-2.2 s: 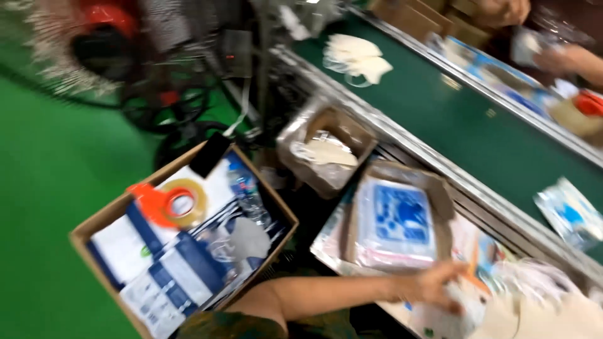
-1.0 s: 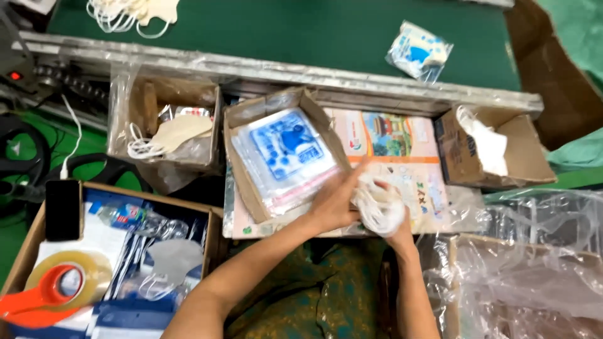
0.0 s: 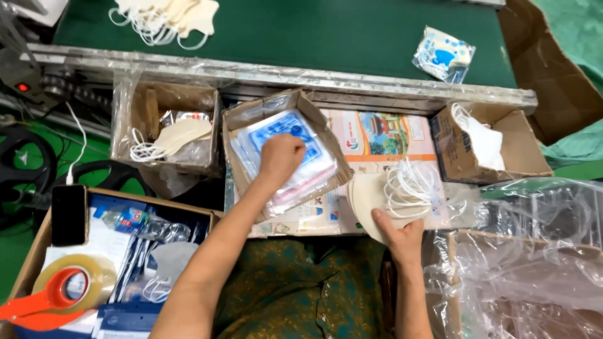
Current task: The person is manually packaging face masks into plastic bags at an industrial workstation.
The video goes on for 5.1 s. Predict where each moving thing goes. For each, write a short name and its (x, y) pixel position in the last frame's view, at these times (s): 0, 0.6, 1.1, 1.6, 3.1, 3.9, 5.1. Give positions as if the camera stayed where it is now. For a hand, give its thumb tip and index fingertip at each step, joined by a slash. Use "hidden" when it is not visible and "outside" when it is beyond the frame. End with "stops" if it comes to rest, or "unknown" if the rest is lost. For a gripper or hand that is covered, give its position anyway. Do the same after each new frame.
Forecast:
stack of cream face masks: (388, 198) (366, 182) (395, 208) (380, 224) (380, 251) (384, 276) (467, 70)
clear plastic bag: (287, 151) (354, 183) (386, 209) (377, 225) (379, 249) (380, 273) (469, 72)
left hand: (303, 151)/(303, 152) (340, 188)/(342, 158) (371, 225)/(382, 170) (392, 239)/(401, 218) (403, 238)/(407, 191) (378, 219)/(398, 217) (267, 43)/(254, 12)
right hand: (376, 213)/(386, 198) (363, 201)/(369, 189) (407, 235)/(413, 221) (400, 245)/(408, 233) (547, 320)/(554, 314) (459, 268)/(446, 255) (404, 161)/(400, 157)

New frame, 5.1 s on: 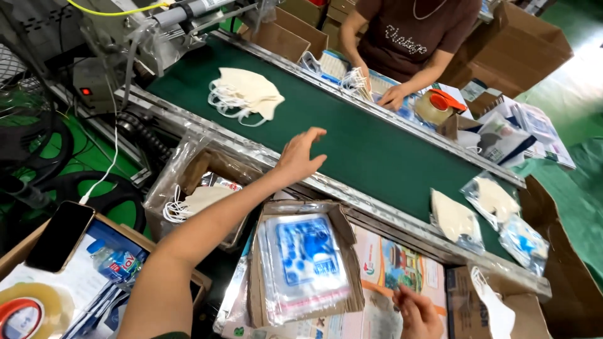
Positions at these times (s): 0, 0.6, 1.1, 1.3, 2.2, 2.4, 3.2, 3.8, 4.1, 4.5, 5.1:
stack of cream face masks: (247, 92) (323, 126) outside outside outside outside outside outside outside outside outside
clear plastic bag: hidden hidden hidden hidden hidden hidden (306, 267) (340, 285) outside outside outside
left hand: (324, 157)/(323, 132) (313, 136)/(318, 123) (377, 321)/(385, 281) (363, 323)/(368, 297) outside/(387, 317) outside/(395, 323) (326, 293)/(326, 286) (353, 303)/(353, 299) (362, 336)/(372, 300) outside outside
right hand: (410, 302)/(407, 295) (423, 324)/(410, 320) outside/(435, 335) outside outside outside outside outside/(367, 336) outside outside outside

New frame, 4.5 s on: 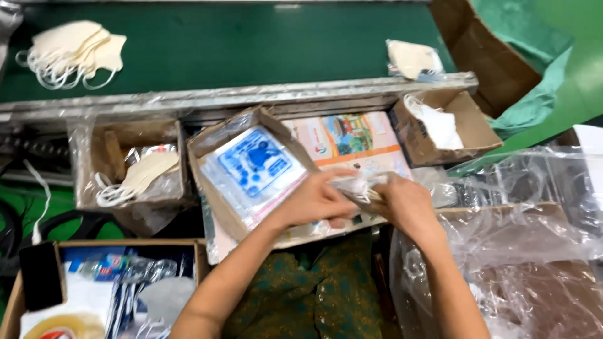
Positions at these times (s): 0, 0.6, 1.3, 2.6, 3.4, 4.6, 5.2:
stack of cream face masks: (363, 191) (352, 212) (349, 244) (363, 251) (358, 132) (438, 43) (438, 43)
clear plastic bag: (358, 193) (350, 214) (347, 241) (362, 249) (358, 127) (438, 44) (438, 44)
left hand: (350, 210)/(357, 181) (354, 217)/(360, 197) (359, 225)/(366, 183) (351, 210)/(364, 195) (282, 135)/(269, 113) (217, 208)/(192, 179) (194, 158)/(170, 136)
right hand: (372, 207)/(377, 197) (361, 222)/(360, 211) (375, 196)/(376, 184) (412, 229)/(402, 216) (388, 132)/(403, 137) (309, 165)/(305, 149) (330, 161)/(327, 147)

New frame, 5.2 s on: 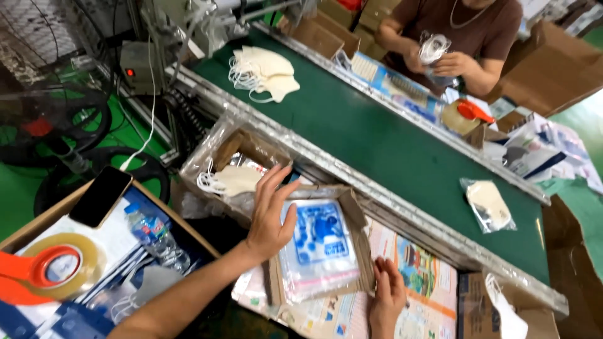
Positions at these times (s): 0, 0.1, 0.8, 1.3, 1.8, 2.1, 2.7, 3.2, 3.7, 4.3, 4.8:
stack of cream face masks: (264, 73) (264, 73) (264, 73) (366, 138) outside outside (383, 331) outside (403, 334) (387, 311) (391, 338)
clear plastic bag: hidden hidden hidden hidden hidden hidden hidden hidden (317, 235) (345, 261) (375, 338)
left hand: (293, 203)/(293, 178) (309, 189)/(313, 164) (340, 136)/(345, 86) (352, 142)/(361, 134) (372, 280)/(379, 257) outside/(391, 309) outside/(390, 308) outside (330, 253)/(328, 252) (353, 274)/(355, 271) outside/(397, 320)
right hand: (382, 274)/(386, 260) (388, 278)/(389, 266) (399, 284)/(392, 279) (416, 274)/(416, 265) outside/(450, 321) outside (370, 338)/(383, 318) outside/(390, 305) (380, 333)/(386, 326) (366, 313)/(373, 304) outside/(403, 335)

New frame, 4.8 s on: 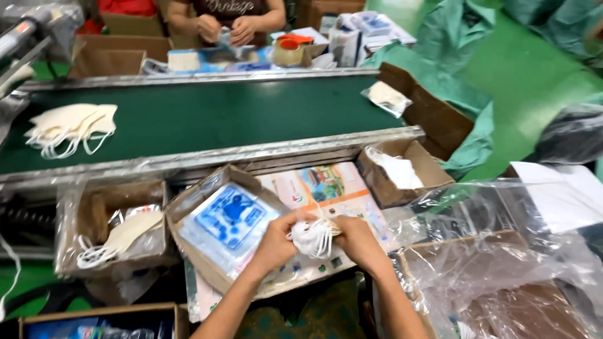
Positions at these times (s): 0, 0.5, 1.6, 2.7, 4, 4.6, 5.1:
stack of cream face masks: (315, 235) (334, 246) (333, 275) (349, 264) (317, 123) (321, 103) (321, 103)
stack of cream face masks: (74, 124) (74, 124) (74, 124) (74, 124) (74, 124) (209, 105) (328, 232)
clear plastic bag: (311, 245) (330, 253) (331, 277) (346, 264) (318, 119) (324, 104) (324, 104)
left hand: (314, 242)/(314, 220) (327, 255)/(335, 235) (336, 253)/(345, 236) (342, 246)/(340, 212) (218, 115)/(191, 86) (212, 125)/(211, 114) (289, 224)/(286, 192)
right hand: (331, 238)/(329, 227) (352, 256)/(349, 246) (352, 258)/(350, 249) (496, 301)/(490, 289) (334, 134)/(340, 128) (318, 180)/(321, 168) (347, 219)/(349, 194)

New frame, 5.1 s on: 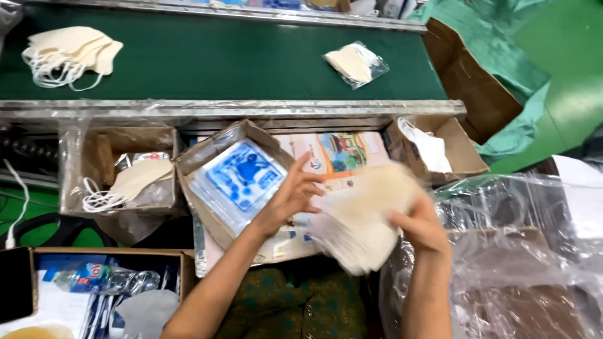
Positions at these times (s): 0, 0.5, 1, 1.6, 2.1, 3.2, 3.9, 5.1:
stack of cream face masks: (366, 218) (354, 193) (365, 217) (358, 226) (339, 212) (324, 206) (364, 213) (359, 261)
clear plastic bag: hidden hidden hidden hidden hidden (318, 214) (359, 221) (356, 257)
left hand: (311, 197)/(310, 160) (349, 217)/(346, 198) (359, 239)/(332, 179) (352, 236)/(350, 187) (312, 200)/(309, 186) (318, 204)/(319, 176) (358, 239)/(363, 212) (364, 243)/(372, 206)
right hand: (374, 200)/(379, 172) (360, 214)/(386, 194) (364, 233)/(366, 216) (347, 232)/(353, 207) (330, 227)/(335, 217) (336, 211)/(341, 195) (377, 238)/(374, 224) (381, 220)/(385, 209)

